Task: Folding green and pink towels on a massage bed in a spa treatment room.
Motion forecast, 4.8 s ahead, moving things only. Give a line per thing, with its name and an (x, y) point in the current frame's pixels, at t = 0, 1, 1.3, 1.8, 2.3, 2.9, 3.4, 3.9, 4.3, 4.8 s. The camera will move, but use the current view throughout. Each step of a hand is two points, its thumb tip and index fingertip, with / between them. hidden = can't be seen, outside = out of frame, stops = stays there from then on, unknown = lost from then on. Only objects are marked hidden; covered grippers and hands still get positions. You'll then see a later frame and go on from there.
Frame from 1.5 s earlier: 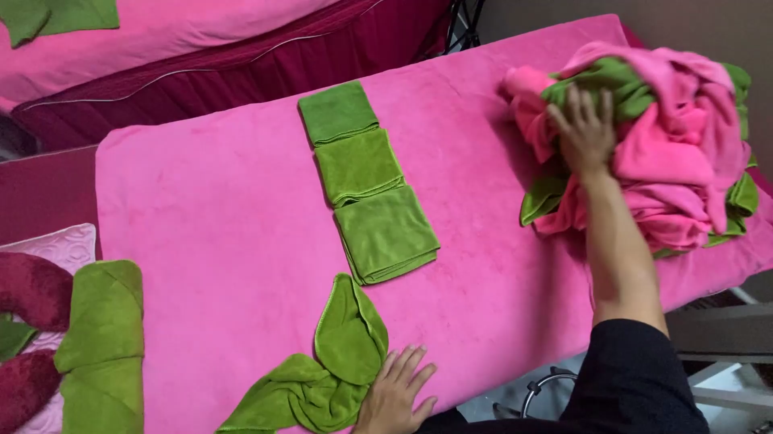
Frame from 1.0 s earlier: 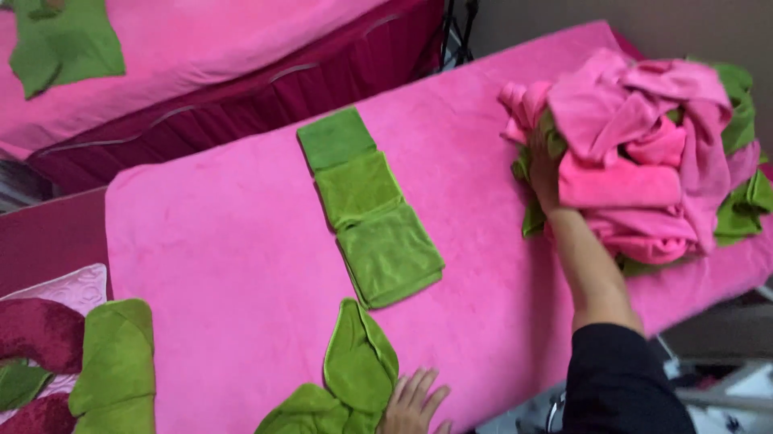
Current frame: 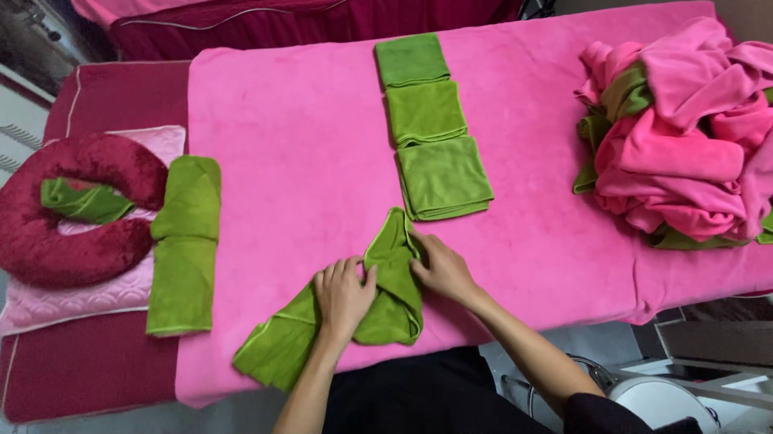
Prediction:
green towel: (356, 307) (346, 291) (298, 262) (298, 276) (295, 275) (299, 283) (299, 281) (275, 233) (274, 340) (179, 191)
left hand: (373, 268)/(361, 262) (343, 296)/(349, 270) (207, 226)/(205, 203) (334, 286)/(328, 261) (281, 298)/(270, 280) (263, 232)/(238, 224) (235, 214)/(234, 212) (70, 185)/(62, 178) outside/(3, 192) unknown
right hand: (412, 264)/(409, 231) (386, 232)/(382, 228) (405, 143)/(402, 137) (395, 143)/(388, 141) (386, 131)/(389, 137) (296, 289)/(295, 252) (295, 232)/(293, 225) (439, 73)/(441, 69) (540, 72)/(534, 72) outside

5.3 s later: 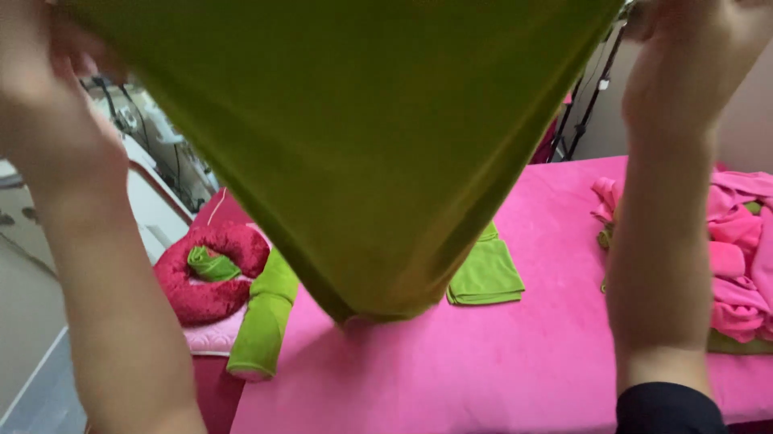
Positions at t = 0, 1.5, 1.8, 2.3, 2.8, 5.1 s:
green towel: (368, 133) (418, 277) (437, 312) (449, 351) (455, 348) (355, 148)
left hand: outside/(92, 70) (409, 154)/(405, 156) (454, 290)/(446, 277) (470, 315)/(466, 310) (467, 312)/(457, 304) (133, 61)/(135, 69)

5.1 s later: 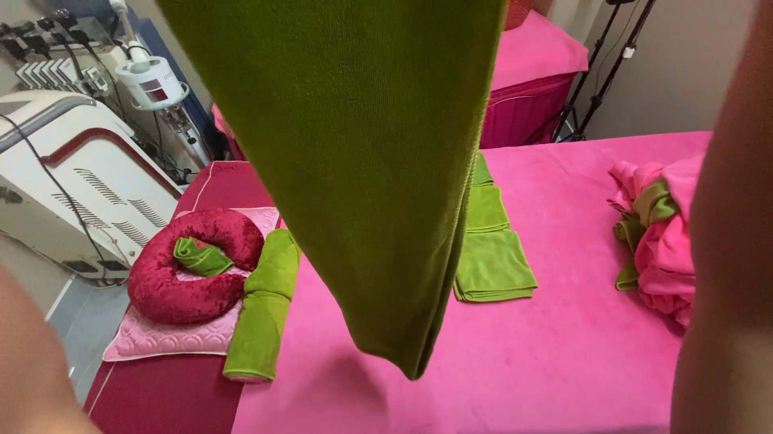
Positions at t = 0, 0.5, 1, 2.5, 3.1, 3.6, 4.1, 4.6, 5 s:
green towel: (368, 145) (360, 136) (349, 126) (373, 221) (366, 248) (370, 273) (367, 273) (371, 285) (365, 297)

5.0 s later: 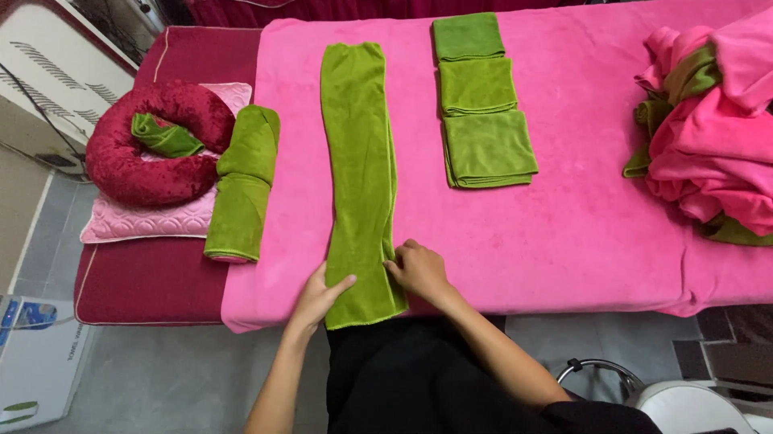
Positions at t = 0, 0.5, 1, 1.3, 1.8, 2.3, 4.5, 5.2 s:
green towel: (361, 187) (360, 185) (359, 183) (361, 181) (361, 183) (365, 187) (370, 138) (344, 191)
left hand: (357, 274)/(345, 255) (334, 311)/(317, 295) (340, 328)/(325, 305) (331, 333)/(330, 317) (323, 334)/(321, 335) (334, 306)/(336, 306) (346, 7)/(360, 16) (134, 71)/(170, 48)
right hand: (386, 263)/(399, 264) (401, 278)/(409, 272) (386, 297)/(390, 296) (403, 313)/(406, 309) (396, 324)/(404, 328) (396, 314)/(394, 311) (397, 264)/(405, 275) (504, 232)/(499, 232)

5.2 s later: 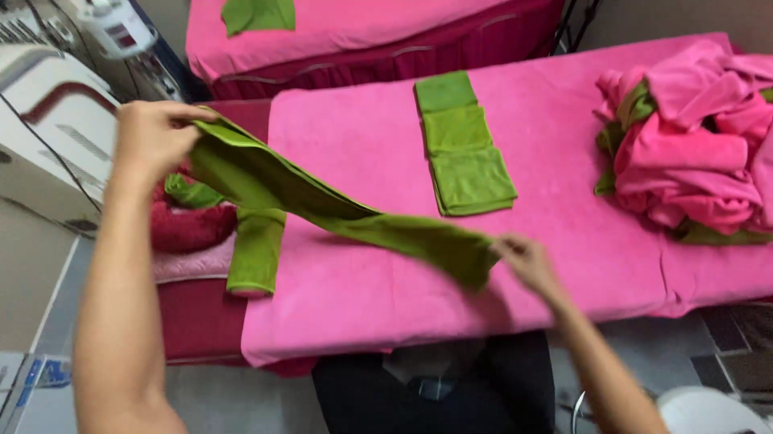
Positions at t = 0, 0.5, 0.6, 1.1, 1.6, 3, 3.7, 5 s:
green towel: (350, 217) (382, 205) (383, 179) (407, 209) (437, 259) (445, 271) (440, 271) (451, 272)
left hand: (186, 133)/(214, 115) (165, 205)/(182, 188) (178, 192)/(176, 183) (165, 211)/(156, 203) (273, 245)/(260, 224) (346, 300)/(332, 281) (344, 280)/(318, 263) (303, 288)/(292, 284)
right hand: (494, 246)/(490, 247) (595, 166)/(593, 157) (611, 150)/(608, 141) (697, 147)/(695, 147) (614, 203)/(616, 192) (549, 263)/(564, 239) (525, 253)/(535, 228) (335, 297)/(332, 269)

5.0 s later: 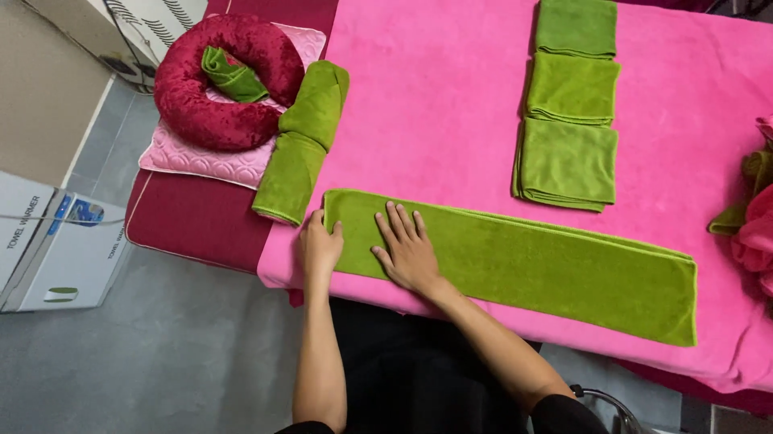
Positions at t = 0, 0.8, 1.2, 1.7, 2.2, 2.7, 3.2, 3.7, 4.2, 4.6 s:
green towel: (507, 263) (545, 267) (542, 268) (551, 266) (546, 268) (551, 270) stops
left hand: (338, 223)/(327, 214) (468, 267)/(458, 233) (437, 298)/(442, 281) (467, 272)/(458, 234) (447, 268)/(458, 221) (422, 254)/(414, 225) (491, 349)/(499, 349) (520, 341)/(524, 315) (469, 277)/(477, 268) (482, 231)/(498, 225)
right hand: (371, 248)/(376, 215) (456, 221)/(442, 227) (461, 219)/(457, 226) (483, 221)/(491, 204) (447, 257)/(461, 225) (450, 259)/(464, 226) (472, 246)/(485, 250) (494, 242)/(511, 218) (471, 262)/(491, 268) (474, 299)/(486, 290)

